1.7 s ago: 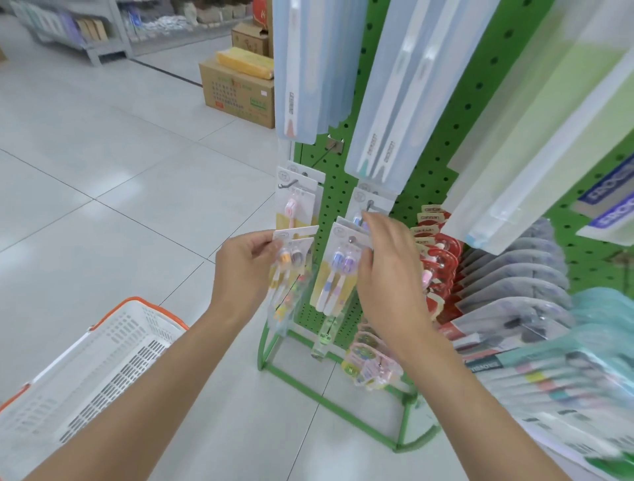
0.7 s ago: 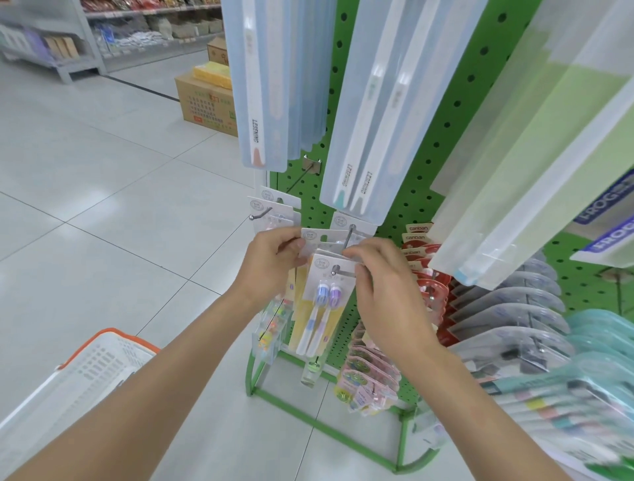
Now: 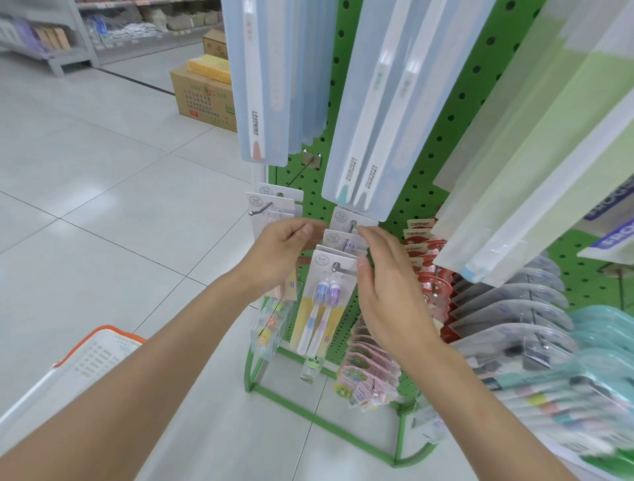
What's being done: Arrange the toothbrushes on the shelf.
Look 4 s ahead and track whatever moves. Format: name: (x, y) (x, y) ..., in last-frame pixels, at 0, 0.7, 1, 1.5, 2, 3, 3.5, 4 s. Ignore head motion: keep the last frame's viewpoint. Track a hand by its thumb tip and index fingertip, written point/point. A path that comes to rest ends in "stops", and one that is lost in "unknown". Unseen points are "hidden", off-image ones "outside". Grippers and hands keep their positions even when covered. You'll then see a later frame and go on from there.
blue and purple toothbrush twin pack: (351, 222) (348, 219) (349, 218) (345, 220) (306, 254) (268, 399) (266, 415) (284, 406)
left hand: (307, 228)/(329, 229) (325, 209)/(335, 199) (333, 213)/(336, 207) (327, 213)/(329, 205) (298, 216)/(301, 214) (245, 307)/(254, 302) (246, 333)/(255, 323) (253, 331)/(264, 323)
right hand: (365, 255)/(359, 225) (365, 246)/(355, 227) (364, 250)/(353, 233) (362, 252)/(354, 242) (368, 272)/(356, 245) (292, 338)/(288, 370) (281, 389)/(261, 390) (292, 390)/(271, 399)

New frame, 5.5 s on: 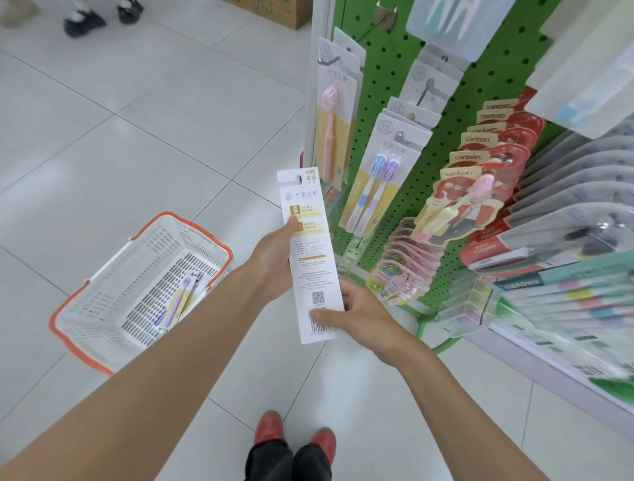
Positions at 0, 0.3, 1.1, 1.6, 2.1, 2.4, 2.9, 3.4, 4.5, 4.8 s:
blue and purple toothbrush twin pack: (311, 256) (311, 258) (315, 260) (330, 259) (323, 236) (320, 176) (344, 138) (361, 136) (413, 99) (413, 99)
left hand: (296, 222)/(319, 227) (296, 223)/(323, 228) (325, 240)/(338, 230) (310, 214)/(320, 205) (311, 191)/(324, 193) (309, 142)/(322, 144) (343, 121)/(336, 145) (352, 117)/(357, 135) (384, 96)/(404, 80) (405, 76)/(419, 61)
right hand: (311, 313)/(306, 291) (310, 315)/(306, 294) (311, 236)/(314, 220) (336, 224)/(329, 214) (352, 209)/(359, 185) (427, 159)/(420, 127) (443, 116)/(436, 100) (445, 118)/(430, 126) (458, 106)/(449, 95) (447, 107)/(439, 103)

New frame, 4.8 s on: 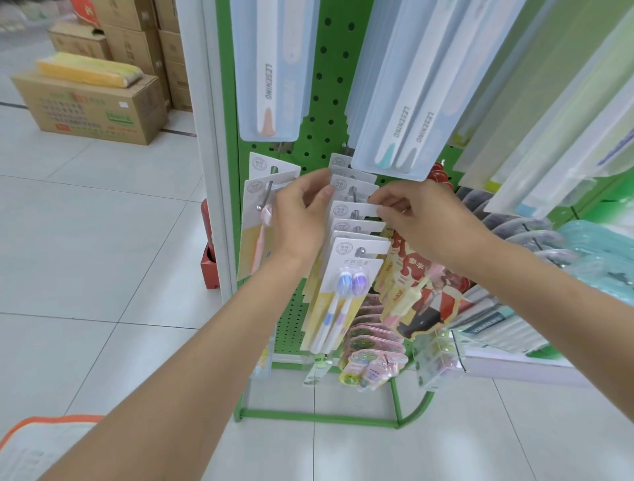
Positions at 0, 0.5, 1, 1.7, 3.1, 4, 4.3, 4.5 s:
orange and grey toothbrush twin pack: (349, 190) (341, 189) (310, 237) (246, 391) (258, 415) (261, 443) (262, 440) (290, 414)
left hand: (327, 188)/(333, 173) (329, 192)/(334, 181) (301, 226)/(308, 211) (229, 318)/(230, 310) (267, 353)/(270, 357) (222, 359)/(281, 373) (272, 370)/(296, 372) (294, 392)/(281, 342)
right hand: (380, 207)/(368, 204) (378, 204)/(370, 212) (371, 201)/(358, 208) (301, 350)/(293, 318) (256, 452)/(241, 424) (261, 390)/(287, 366) (260, 380)/(294, 333) (296, 352)/(283, 348)

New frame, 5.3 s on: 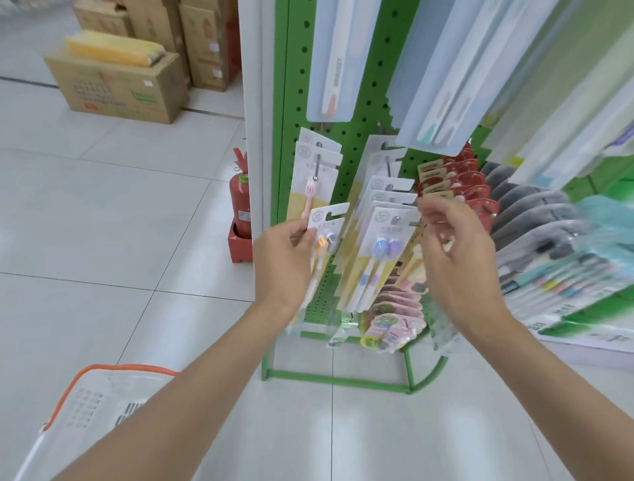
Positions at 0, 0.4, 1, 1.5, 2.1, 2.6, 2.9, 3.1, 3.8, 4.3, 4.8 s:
orange and grey toothbrush twin pack: (316, 263) (343, 214) (347, 210) (376, 176) (388, 174) stops
blue and purple toothbrush twin pack: (376, 167) (376, 167) (376, 167) (376, 167) (376, 167) (381, 162) (380, 161) (376, 160) (310, 259) (286, 360) (292, 355)
left hand: (310, 227)/(320, 228) (325, 204)/(326, 229) (331, 201)/(338, 214) (349, 185)/(348, 208) (349, 174)/(360, 152) (366, 170)/(376, 161) (367, 169)/(385, 160) (360, 172)/(370, 170) (300, 214)/(300, 211) (285, 270)/(291, 276) (263, 273)/(274, 285)
right hand: (432, 227)/(416, 202) (414, 174)/(397, 167) (406, 179)/(387, 179) (409, 169)/(395, 162) (410, 172)/(401, 175) (409, 174)/(401, 176) (409, 174)/(400, 175) (410, 174)/(401, 178) (376, 225)/(375, 189) (316, 287)/(308, 322) (286, 360)/(280, 347)

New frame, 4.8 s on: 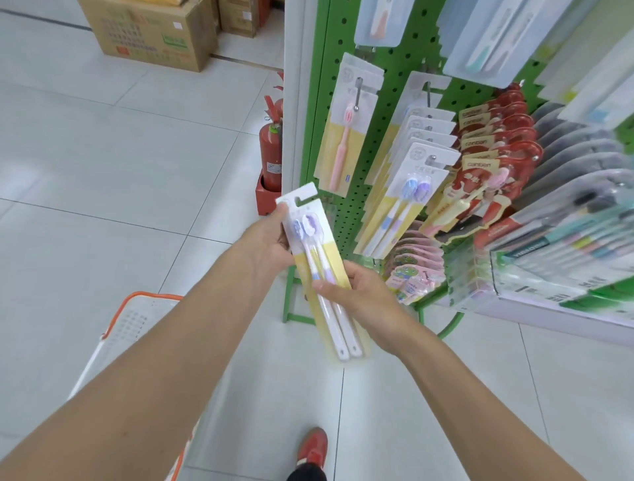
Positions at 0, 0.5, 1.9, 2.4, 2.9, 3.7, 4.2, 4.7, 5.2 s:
blue and purple toothbrush twin pack: (323, 273) (321, 277) (355, 266) (358, 169) (383, 139) (395, 123) (427, 103) stops
blue and purple toothbrush twin pack: (418, 94) (418, 94) (418, 94) (418, 94) (418, 94) (418, 94) (418, 94) (420, 81) (419, 84)
left hand: (297, 206)/(308, 217) (304, 219)/(321, 222) (352, 229)/(359, 211) (350, 157)/(357, 158) (362, 136)/(374, 137) (381, 104)/(393, 108) (390, 100)/(391, 78) (407, 93)/(419, 92) (408, 98)/(417, 88)
right hand: (315, 282)/(310, 271) (321, 291)/(322, 267) (366, 233)/(355, 226) (473, 156)/(448, 140) (456, 106)/(438, 104) (443, 96)/(441, 98) (437, 94)/(445, 119) (445, 109)/(451, 117) (444, 94)/(448, 118)

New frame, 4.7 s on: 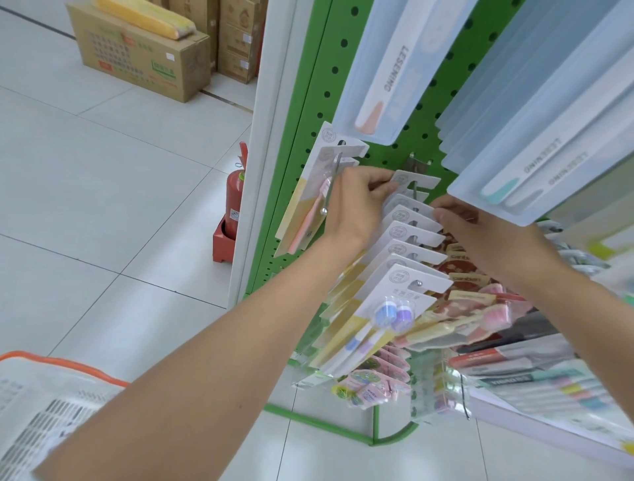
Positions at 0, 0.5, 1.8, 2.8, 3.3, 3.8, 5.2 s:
blue and purple toothbrush twin pack: (411, 183) (409, 187) (257, 414) (269, 414) (244, 427) (227, 417) (265, 413)
left hand: (391, 185)/(405, 188) (392, 191)/(403, 183) (269, 308)/(273, 303) (262, 325)/(270, 325) (227, 344)/(261, 359) (201, 345)/(240, 353) (271, 374)/(273, 333)
right hand: (433, 214)/(438, 221) (435, 199)/(434, 220) (289, 330)/(289, 353) (267, 411)/(263, 457) (251, 450)/(231, 465) outside (279, 367)/(264, 386)

